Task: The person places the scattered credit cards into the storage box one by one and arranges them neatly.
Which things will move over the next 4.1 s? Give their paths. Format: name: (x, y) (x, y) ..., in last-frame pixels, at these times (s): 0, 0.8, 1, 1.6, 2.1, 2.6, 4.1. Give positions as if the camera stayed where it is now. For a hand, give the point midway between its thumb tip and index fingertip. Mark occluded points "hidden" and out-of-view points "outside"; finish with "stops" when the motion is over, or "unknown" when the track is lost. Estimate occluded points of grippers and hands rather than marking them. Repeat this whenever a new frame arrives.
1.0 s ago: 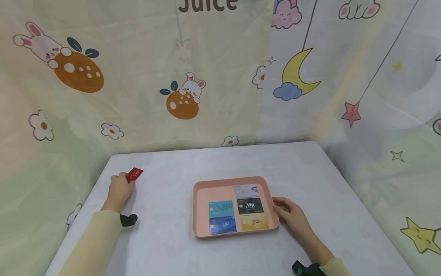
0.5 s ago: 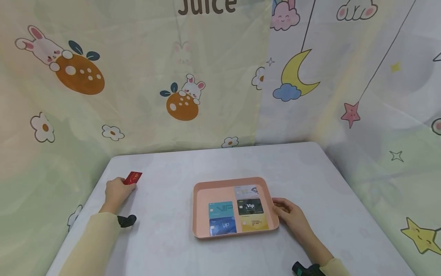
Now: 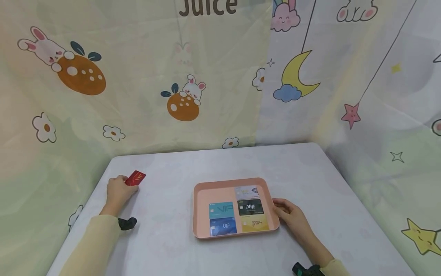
red VIP card: (135, 179) (148, 174) (154, 173) (176, 172) (193, 176) (207, 182) (219, 193)
left hand: (130, 186) (145, 179) (151, 177) (174, 175) (190, 180) (203, 189) (219, 198)

